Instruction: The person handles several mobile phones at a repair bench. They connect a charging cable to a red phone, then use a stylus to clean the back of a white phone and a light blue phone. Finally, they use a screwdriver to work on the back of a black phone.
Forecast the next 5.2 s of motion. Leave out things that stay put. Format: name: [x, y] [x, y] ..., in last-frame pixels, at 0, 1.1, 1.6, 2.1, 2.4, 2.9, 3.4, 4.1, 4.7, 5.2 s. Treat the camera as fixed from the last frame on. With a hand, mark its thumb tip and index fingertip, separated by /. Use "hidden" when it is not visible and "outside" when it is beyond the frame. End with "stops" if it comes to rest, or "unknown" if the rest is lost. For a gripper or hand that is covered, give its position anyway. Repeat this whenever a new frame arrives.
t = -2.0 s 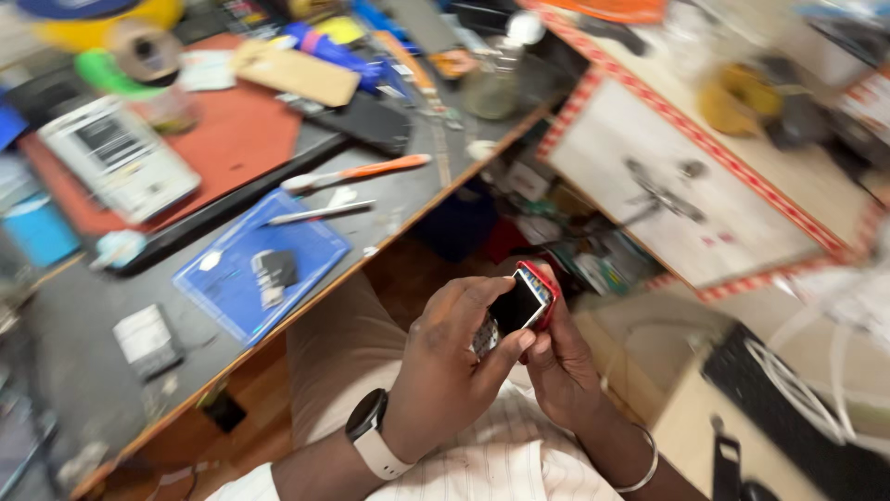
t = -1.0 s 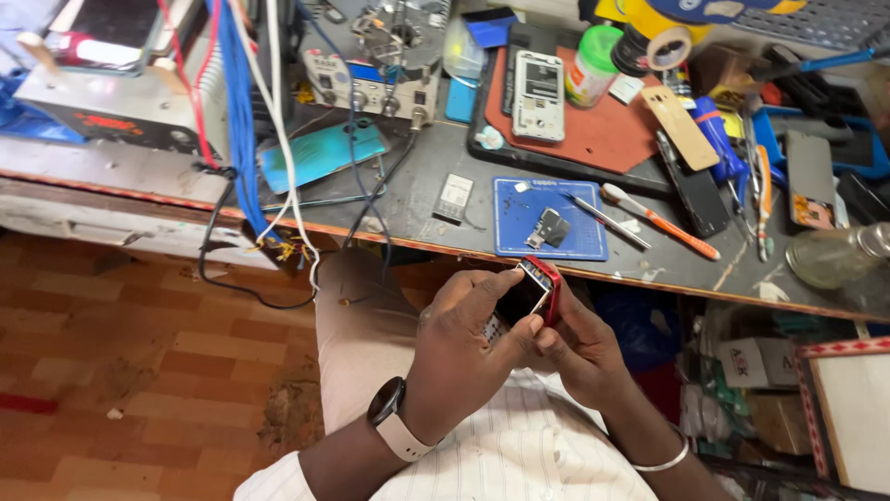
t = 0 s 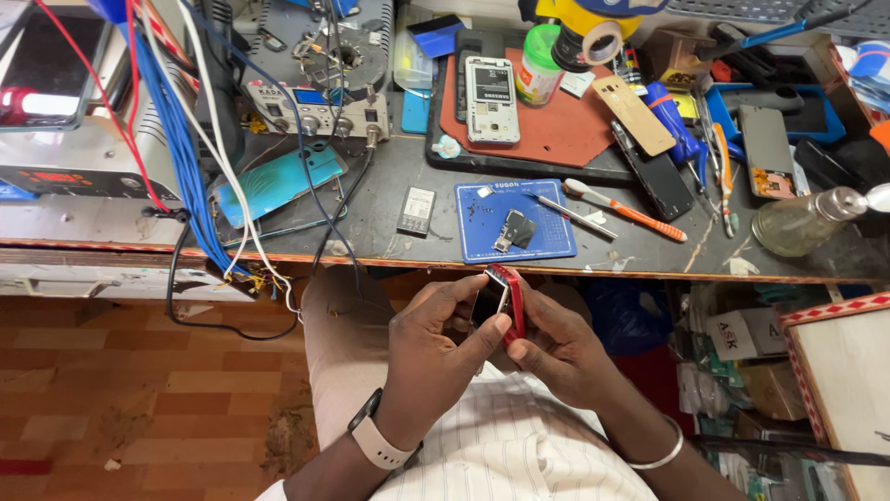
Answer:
red keypad phone: [498, 306] [469, 307] [481, 256] [473, 274] [447, 254] [360, 236] [339, 242] [391, 240] [377, 239] [415, 237]
small phone battery: [416, 212] [416, 212] [416, 212] [416, 212] [416, 212] [412, 192] [442, 199] [397, 256] [371, 259] hidden
left hand: [503, 322]/[487, 284] [459, 278]/[454, 261] [472, 284]/[466, 261] [460, 280]/[462, 264] [468, 285]/[435, 236] [318, 246]/[356, 199] [300, 248]/[336, 212] [360, 248]/[383, 221] [342, 244]/[362, 219] [401, 268]/[402, 237]
right hand: [514, 351]/[503, 279] [491, 340]/[466, 327] [507, 281]/[478, 277] [486, 265]/[470, 252] [464, 246]/[452, 238] [408, 224]/[424, 189] [439, 178]/[447, 187] [416, 229]/[409, 220] [380, 273]/[372, 230] [426, 257]/[418, 238]

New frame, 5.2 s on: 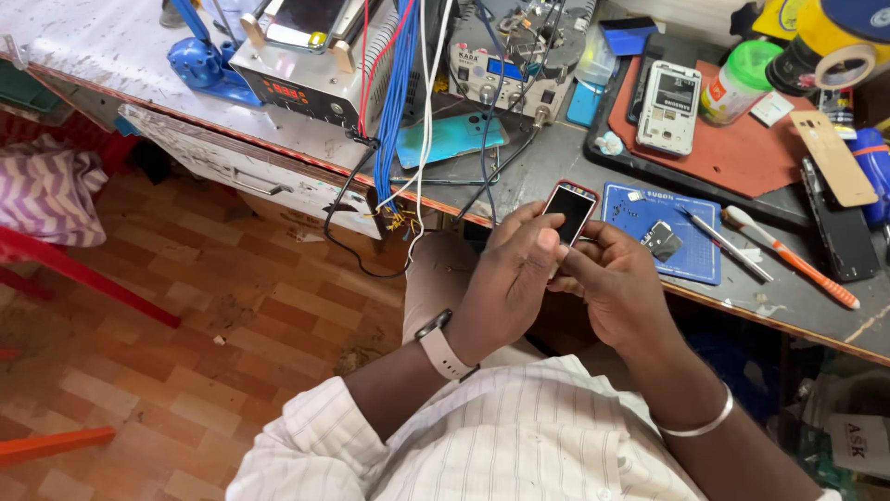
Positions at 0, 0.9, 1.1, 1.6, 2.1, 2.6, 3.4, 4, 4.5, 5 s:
red keypad phone: [563, 223] [466, 229] [445, 192] [468, 217] [460, 222] [449, 215] [532, 203] [550, 188] [537, 169] [520, 181]
dark blue charging cable with gold plug: [491, 202] [462, 320] [538, 287] [732, 218] [563, 332] [516, 356] [444, 280] hidden hidden [418, 269]
left hand: [550, 244]/[557, 218] [461, 248]/[481, 230] [448, 204]/[460, 196] [479, 226]/[486, 226] [466, 224]/[475, 233] [478, 236]/[483, 229] [528, 214]/[520, 211] [559, 198]/[534, 169] [571, 205]/[542, 154] [642, 388]/[662, 355]
right hand: [563, 245]/[558, 227] [489, 308]/[480, 295] [611, 354]/[589, 348] [834, 338]/[808, 307] [542, 298]/[535, 275] [519, 283]/[502, 282] [560, 283]/[559, 265] [573, 360]/[570, 359] [609, 355]/[604, 355] [677, 355]/[614, 347]

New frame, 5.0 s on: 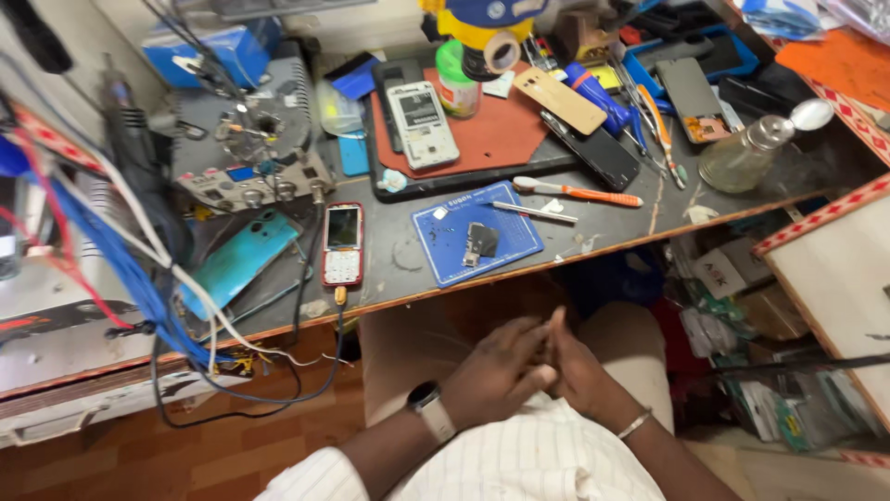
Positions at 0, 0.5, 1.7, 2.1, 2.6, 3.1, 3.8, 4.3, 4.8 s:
white and gold Samsung smartphone: [421, 125] [421, 125] [448, 188] [425, 196] [424, 197] [424, 199] [439, 204] [446, 208] [447, 209]
thin silver stylus knife: [534, 212] [534, 212] [615, 212] [503, 239] [502, 224] [531, 206] [541, 234] [525, 234] [528, 232]
small black circuit board: [480, 242] [480, 242] [480, 242] [483, 237] [487, 229] [500, 216] [505, 195] stops
left hand: [543, 368]/[541, 328] [513, 312]/[505, 305] [456, 200]/[442, 187] [434, 215]/[410, 195] [433, 215]/[413, 196] [433, 217]/[414, 200] [451, 223]/[429, 200] [453, 229]/[435, 202] [454, 231]/[437, 204]
right hand: [555, 314]/[511, 336] [556, 234]/[567, 218] [587, 198]/[577, 193] [479, 258]/[485, 209] [478, 250]/[486, 202] [507, 226]/[514, 192] [513, 226]/[524, 217] [502, 224]/[508, 215] [501, 221]/[508, 213]

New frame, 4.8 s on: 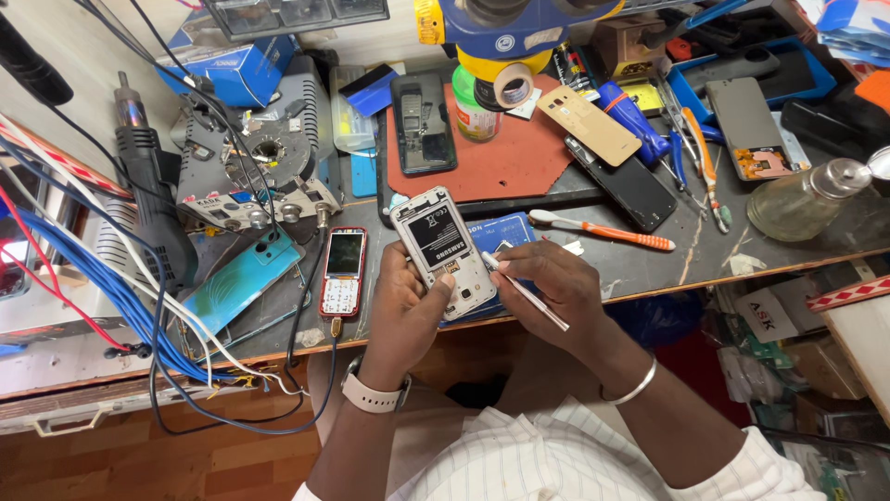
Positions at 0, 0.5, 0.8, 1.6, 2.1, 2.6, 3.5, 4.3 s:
white and gold Samsung smartphone: [444, 252] [439, 251] [449, 258] [439, 251] [439, 257] [465, 266] [462, 258] [460, 254]
thin silver stylus knife: [527, 292] [525, 279] [522, 245] [479, 257] [476, 259] [543, 231] [514, 294] [508, 302]
left hand: [447, 279]/[432, 246] [444, 276]/[428, 242] [452, 283]/[438, 248] [455, 283]/[437, 246] [457, 286]/[438, 250] [434, 283]/[416, 226] [445, 278]/[436, 250] [445, 275]/[436, 247]
right hand: [496, 278]/[504, 271] [489, 263]/[500, 254] [488, 233]/[494, 215] [452, 236]/[452, 222] [437, 243]/[440, 228] [495, 214]/[499, 196] [480, 269]/[479, 257] [469, 275]/[469, 266]

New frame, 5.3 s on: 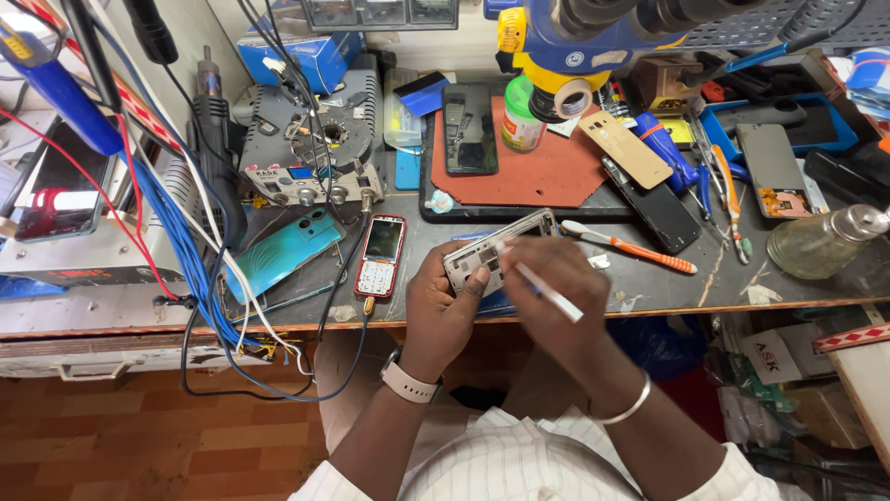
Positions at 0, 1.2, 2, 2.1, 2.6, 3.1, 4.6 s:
white and gold Samsung smartphone: [498, 253] [458, 259] [459, 260] [461, 261] [466, 268] [472, 273] [459, 257]
thin silver stylus knife: [542, 285] [560, 311] [533, 306] [531, 299] [545, 254] [537, 253] [571, 333]
left hand: [484, 271]/[475, 246] [455, 255]/[454, 218] [458, 258]/[452, 221] [459, 258]/[452, 220] [466, 266]/[461, 232] [471, 271]/[472, 234] [452, 256]/[444, 221]
right hand: [507, 261]/[510, 250] [533, 296]/[540, 281] [512, 291]/[514, 278] [511, 281]/[514, 270] [523, 245]/[526, 230] [520, 245]/[519, 228] [543, 307]/[545, 297]

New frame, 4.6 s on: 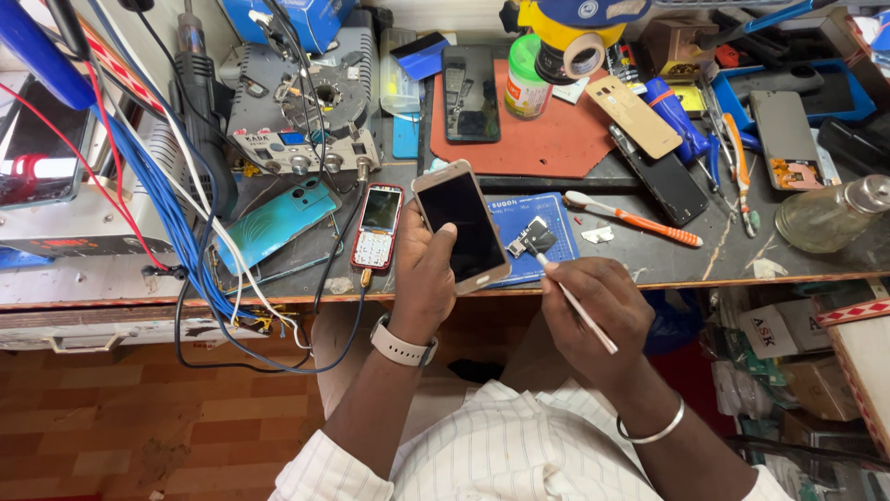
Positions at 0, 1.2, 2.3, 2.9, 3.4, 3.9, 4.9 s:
white and gold Samsung smartphone: [460, 227] [476, 224] [467, 207] [479, 206] [518, 206] [512, 214] [465, 148]
thin silver stylus knife: [576, 303] [569, 247] [585, 240] [589, 231] [593, 225] [593, 242] [525, 157]
left hand: [453, 226]/[445, 190] [469, 234]/[451, 187] [466, 224]/[428, 184] [471, 225]/[442, 182] [4, 120]/[6, 118] [165, 130]/[152, 131] [173, 105]/[162, 86]
right hand: [547, 277]/[550, 266] [520, 227]/[524, 218] [533, 215]/[545, 230] [548, 201]/[536, 192] [544, 211]/[541, 199] [544, 220]/[542, 209] [485, 130]/[480, 134]

